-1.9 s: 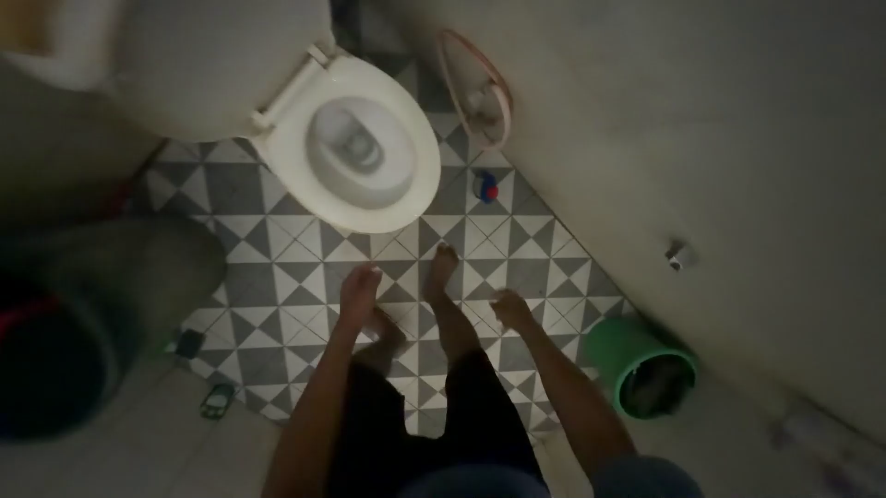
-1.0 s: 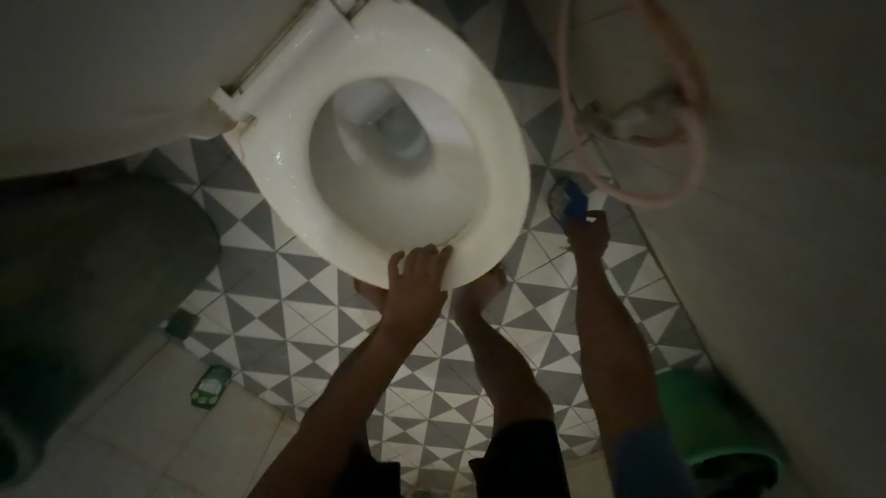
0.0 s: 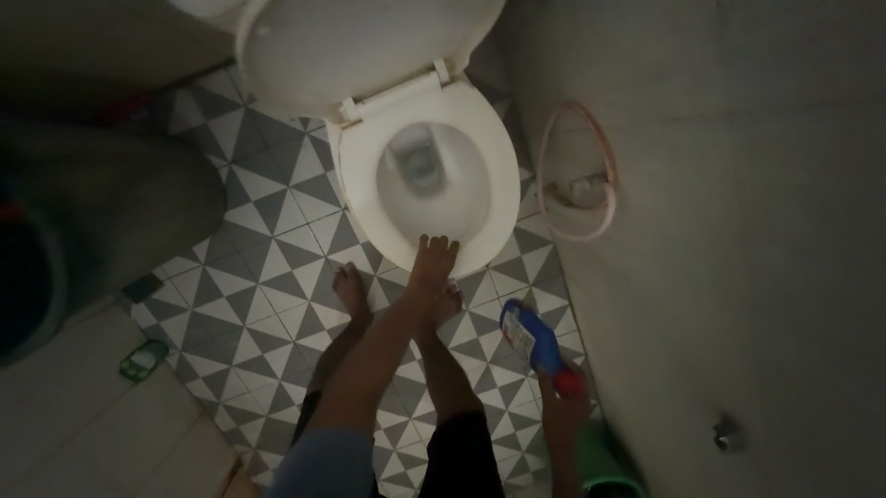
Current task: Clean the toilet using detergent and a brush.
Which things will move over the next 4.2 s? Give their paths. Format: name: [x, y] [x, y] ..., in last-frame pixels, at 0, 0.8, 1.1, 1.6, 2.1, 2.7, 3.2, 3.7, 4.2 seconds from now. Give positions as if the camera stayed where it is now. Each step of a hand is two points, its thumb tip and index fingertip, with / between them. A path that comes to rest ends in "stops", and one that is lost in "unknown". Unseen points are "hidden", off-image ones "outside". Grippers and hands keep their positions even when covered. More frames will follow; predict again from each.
blue detergent bottle: [533, 339] [570, 393] [578, 396] [563, 426] hidden hidden hidden hidden hidden
red bottle cap: [566, 383] [621, 453] [653, 463] [705, 464] hidden hidden hidden hidden hidden
toilet seat: [429, 177] [408, 37] [408, 31] [360, 36] stops
left hand: [446, 273]/[452, 242] [320, 3]/outside outside outside unknown
right hand: [543, 373]/[564, 359] [581, 430]/[609, 409] [603, 435]/[641, 410] [633, 462]/[690, 392] unknown

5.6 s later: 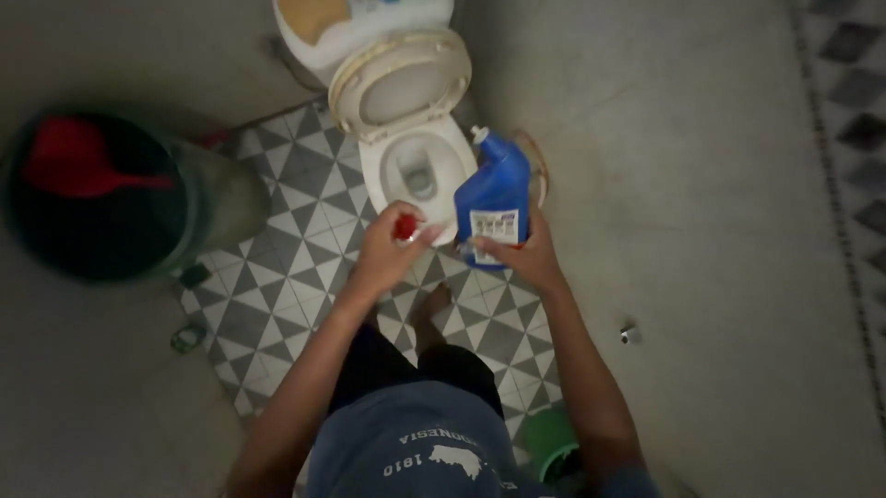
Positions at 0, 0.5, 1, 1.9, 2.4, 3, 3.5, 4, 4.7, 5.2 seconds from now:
blue detergent bottle: [494, 205] [445, 185] [426, 169] [460, 190] [455, 145] [464, 197] [419, 173] [434, 162] [451, 184] [472, 192]
red bottle cap: [406, 227] [379, 335] [370, 333] [371, 319] stops
left hand: [441, 237]/[426, 223] [391, 332]/[382, 329] [384, 331]/[375, 327] [386, 315]/[377, 316] stops
right hand: [477, 242]/[493, 200] [436, 197]/[448, 182] [422, 181]/[430, 166] [459, 200]/[459, 189] [456, 158]/[461, 135] [450, 209]/[456, 192] [416, 179]/[427, 168] [431, 160]/[437, 162] [455, 201]/[460, 190] [477, 211]/[483, 198]

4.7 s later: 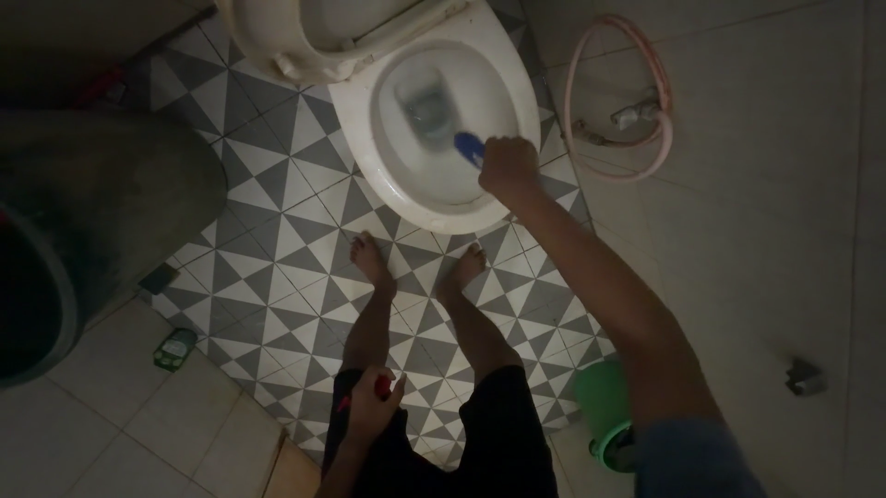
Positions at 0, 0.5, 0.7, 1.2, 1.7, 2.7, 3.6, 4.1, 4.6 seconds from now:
blue detergent bottle: [478, 154] [513, 162] [534, 186] [549, 253] [604, 441] hidden hidden outside outside
red bottle cap: [383, 386] [383, 383] [379, 380] [349, 365] hidden hidden hidden hidden hidden
left hand: [403, 380]/[390, 378] [403, 377]/[390, 375] [394, 375]/[386, 370] [369, 389]/[347, 329] unknown
right hand: [488, 181]/[494, 161] [526, 195]/[535, 171] [530, 209]/[545, 193] [582, 317]/[577, 267] unknown

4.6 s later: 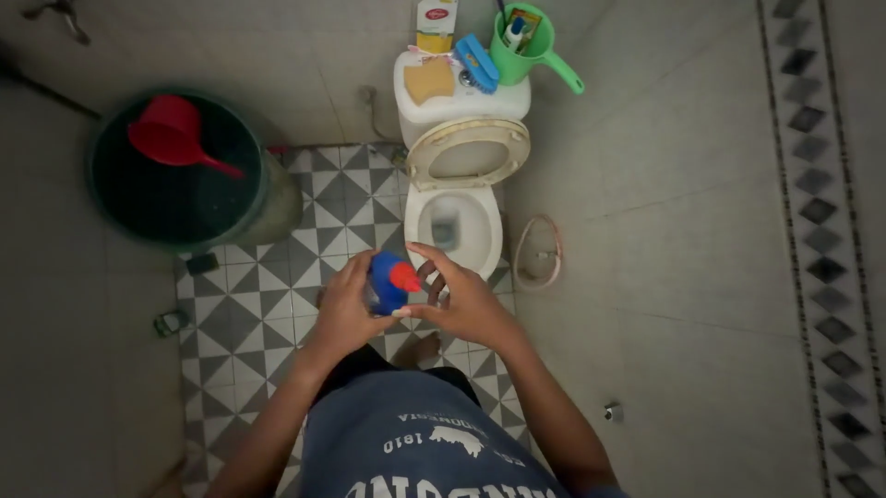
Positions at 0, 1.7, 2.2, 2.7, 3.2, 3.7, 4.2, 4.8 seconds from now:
blue detergent bottle: [386, 284] [340, 156] [353, 166] stops
red bottle cap: [404, 278] [340, 154] [350, 157] stops
toilet seat: [468, 155] [468, 155] [468, 155] [468, 155] [477, 174] [461, 197] [435, 228] [431, 230]
toilet lid: [468, 151] [468, 151] [468, 151] [468, 151] [477, 169] [454, 189] [447, 129] [453, 122]
right hand: [402, 321]/[410, 243] [338, 155]/[339, 144] [330, 164]/[337, 150] [463, 153]/[462, 156] [486, 130]/[498, 144] [471, 192]/[483, 204] [449, 273]/[460, 281] [440, 281]/[448, 288]

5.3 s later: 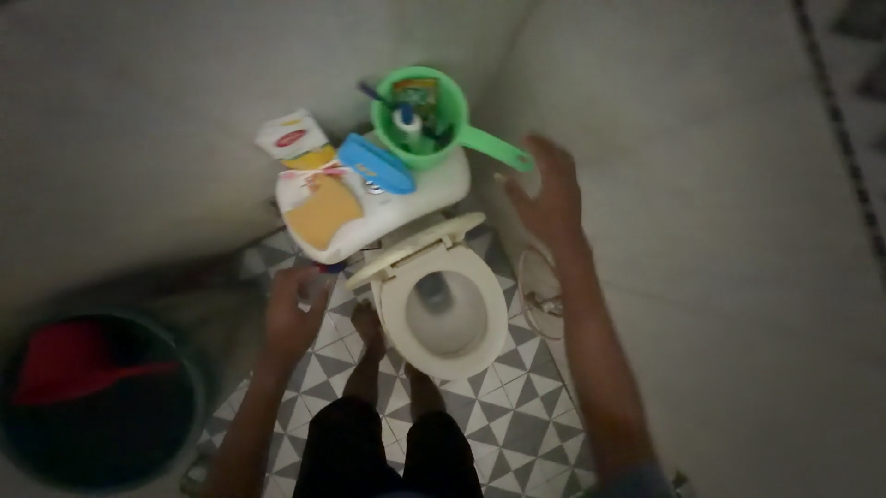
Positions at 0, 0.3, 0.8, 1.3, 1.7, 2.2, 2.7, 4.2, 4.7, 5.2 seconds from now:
green dipper with toiletries: [419, 118] [412, 109] [420, 108] [456, 142] [527, 217] [588, 289] [555, 282] [345, 342] [349, 299] [346, 300]
white and yellow soap pouch: [295, 141] [295, 141] [295, 141] [295, 141] [295, 141] [276, 126] [290, 128] [317, 240] stops
left hand: [329, 290]/[316, 273] [282, 347]/[270, 335] [271, 412]/[263, 405] [268, 402]/[258, 393] [281, 372]/[270, 366] [281, 158]/[264, 129] [275, 103]/[269, 99] [300, 319]/[302, 324] [311, 244]/[312, 243] [319, 233]/[318, 240]
right hand: [506, 180]/[527, 143] [474, 155]/[482, 126] [482, 155]/[492, 149] [500, 204]/[509, 200] [540, 275]/[554, 274] [589, 345]/[600, 337] [557, 339]/[566, 328] [370, 374]/[374, 366] [364, 323]/[368, 318] [357, 326]/[362, 319]

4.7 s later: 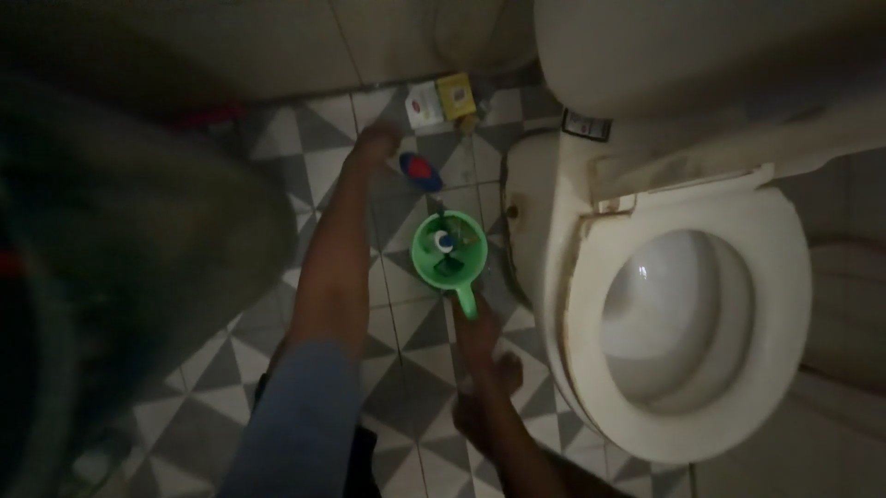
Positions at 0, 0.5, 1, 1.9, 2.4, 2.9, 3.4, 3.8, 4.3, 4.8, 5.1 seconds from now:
green dipper with toiletries: [448, 250] [441, 250] [399, 247] [358, 215] [367, 199] stops
white and yellow soap pouch: [440, 101] [430, 114] [379, 119] [320, 119] [327, 109] stops
yellow sponge: hidden hidden hidden hidden hidden hidden [510, 321] [471, 316] [451, 312] [290, 392] [290, 392]
blue scrub brush: hidden hidden hidden hidden hidden hidden outside outside [458, 322] [320, 326] [320, 326]
left hand: [400, 133]/[398, 134] [410, 124]/[404, 136] [376, 104]/[372, 102] [304, 111]/[289, 88] [439, 28]/outside unknown
right hand: [456, 300]/[463, 294] [442, 302]/[449, 293] [415, 293]/[425, 280] [386, 271]/[403, 243] [414, 256]/[435, 229] outside outside outside [498, 270]/[517, 262] [486, 255]/[488, 250] [457, 295]/[453, 291]

